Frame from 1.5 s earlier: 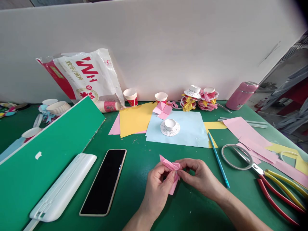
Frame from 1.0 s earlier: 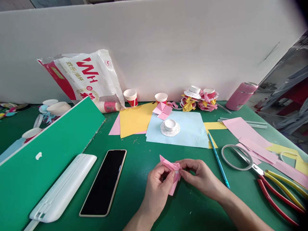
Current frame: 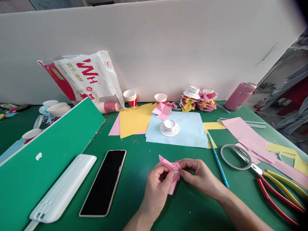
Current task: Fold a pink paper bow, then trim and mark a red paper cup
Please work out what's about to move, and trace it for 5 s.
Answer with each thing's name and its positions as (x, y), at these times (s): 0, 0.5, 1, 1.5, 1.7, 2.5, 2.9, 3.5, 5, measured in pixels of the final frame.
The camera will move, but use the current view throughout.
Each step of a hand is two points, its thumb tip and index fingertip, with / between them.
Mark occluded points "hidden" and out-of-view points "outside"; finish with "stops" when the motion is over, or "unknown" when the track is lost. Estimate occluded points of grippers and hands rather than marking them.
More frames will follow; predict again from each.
left hand: (176, 170)/(179, 171) (177, 170)/(180, 170) (176, 170)/(179, 172) (176, 171)/(179, 172) (176, 170)/(179, 174) (176, 169)/(179, 171) (176, 170)/(179, 172) (175, 169)/(179, 171) (178, 178)/(177, 161)
right hand: (178, 171)/(173, 176) (177, 171)/(175, 177) (178, 171)/(174, 177) (177, 171)/(173, 175) (177, 172)/(176, 176) (177, 172)/(175, 177) (178, 172)/(175, 176) (177, 171)/(173, 175) (186, 167)/(181, 168)

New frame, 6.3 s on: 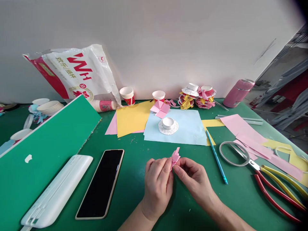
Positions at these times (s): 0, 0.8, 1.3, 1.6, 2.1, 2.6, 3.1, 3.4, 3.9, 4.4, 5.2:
left hand: (169, 169)/(175, 159) (170, 170)/(177, 165) (170, 170)/(176, 165) (171, 170)/(177, 165) (171, 171)/(178, 167) (174, 172)/(181, 168) (175, 166)/(179, 172) (175, 164)/(177, 173) (168, 159)/(171, 160) (172, 161)/(174, 163) (169, 160)/(173, 165)
right hand: (174, 166)/(172, 169) (176, 166)/(175, 171) (175, 167)/(172, 170) (176, 166)/(172, 169) (177, 166)/(176, 173) (178, 167)/(179, 175) (179, 165)/(180, 173) (178, 166)/(181, 175) (178, 164)/(177, 171) (178, 166)/(175, 168) (218, 136)/(215, 132)

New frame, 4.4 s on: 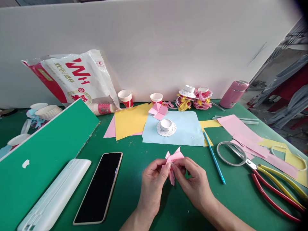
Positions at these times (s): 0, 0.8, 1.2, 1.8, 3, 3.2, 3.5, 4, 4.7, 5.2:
pink paper bow: (172, 162) (172, 164) (169, 162) (165, 157) (174, 161) (173, 158) (173, 160) (172, 162) (171, 165) (171, 165)
left hand: (169, 163)/(172, 165) (167, 162)/(171, 166) (166, 162)/(167, 168) (169, 171)/(170, 164) (171, 157)/(173, 163) (169, 155)/(172, 159) (169, 157)/(173, 160) (170, 157)/(174, 162) (168, 157)/(170, 161) (167, 157)/(168, 158)
right hand: (175, 167)/(173, 170) (214, 137)/(211, 132) (227, 144)/(229, 128) (168, 167)/(165, 166) (177, 162)/(173, 151) (178, 153)/(174, 146) (176, 152)/(174, 146) (173, 157)/(171, 150) stops

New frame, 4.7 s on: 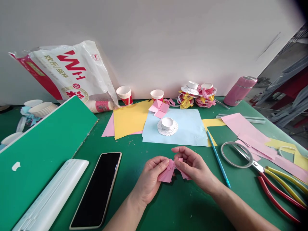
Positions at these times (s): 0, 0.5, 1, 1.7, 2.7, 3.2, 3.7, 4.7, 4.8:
left hand: (170, 160)/(172, 164) (169, 159)/(170, 160) (172, 165)/(174, 162) (171, 167)/(174, 167) (174, 163)/(173, 167) (172, 162)/(173, 169) (174, 163)/(176, 168) (174, 167)/(172, 161) (174, 168)/(172, 164)
right hand: (175, 159)/(172, 152) (175, 160)/(173, 152) (176, 159)/(174, 152) (176, 160)/(172, 153) (177, 163)/(172, 153) (175, 163)/(172, 152) (176, 162)/(173, 151) (175, 162)/(178, 167) (175, 162)/(178, 167)

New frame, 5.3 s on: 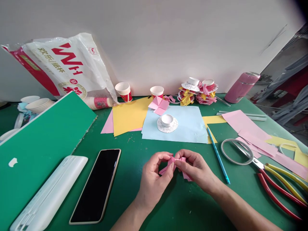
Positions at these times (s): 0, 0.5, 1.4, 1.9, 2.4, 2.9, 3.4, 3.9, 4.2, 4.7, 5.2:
pink paper bow: (175, 164) (174, 165) (174, 165) (174, 165) (174, 167) (175, 166) (174, 166) (175, 165) (176, 164) (171, 149) (164, 133)
left hand: (176, 163)/(173, 158) (175, 161)/(172, 160) (173, 163)/(174, 164) (173, 163)/(171, 152) (175, 162)/(175, 165) (173, 160)/(172, 162) (174, 160)/(173, 164) (172, 157)/(176, 159) (174, 159)/(177, 160) (167, 144)/(171, 145) (160, 128)/(161, 129)
right hand: (175, 159)/(176, 165) (175, 160)/(176, 167) (175, 161)/(176, 166) (174, 159)/(176, 166) (175, 161)/(177, 167) (178, 156)/(171, 151) (177, 157)/(173, 147) (178, 156)/(176, 145) (179, 156)/(176, 142) (181, 145)/(176, 135) (175, 122)/(172, 115)

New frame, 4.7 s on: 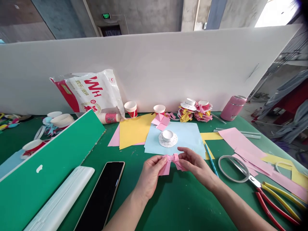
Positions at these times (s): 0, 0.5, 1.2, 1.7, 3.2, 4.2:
pink paper bow: (171, 162) (165, 147) (169, 137) (162, 126) (168, 166) (165, 167)
white paper cup hat with woven brim: (168, 138) (168, 138) (168, 138) (168, 138) (164, 149) (165, 159)
left hand: (168, 157)/(171, 158) (162, 143)/(163, 144) (158, 136)/(160, 136) (159, 137)/(160, 138) (163, 156)/(165, 155) (166, 166)/(166, 156)
right hand: (180, 158)/(176, 150) (175, 137)/(173, 131) (174, 133)/(174, 137) (167, 124)/(167, 127) (176, 157)/(176, 161) (173, 165)/(173, 166)

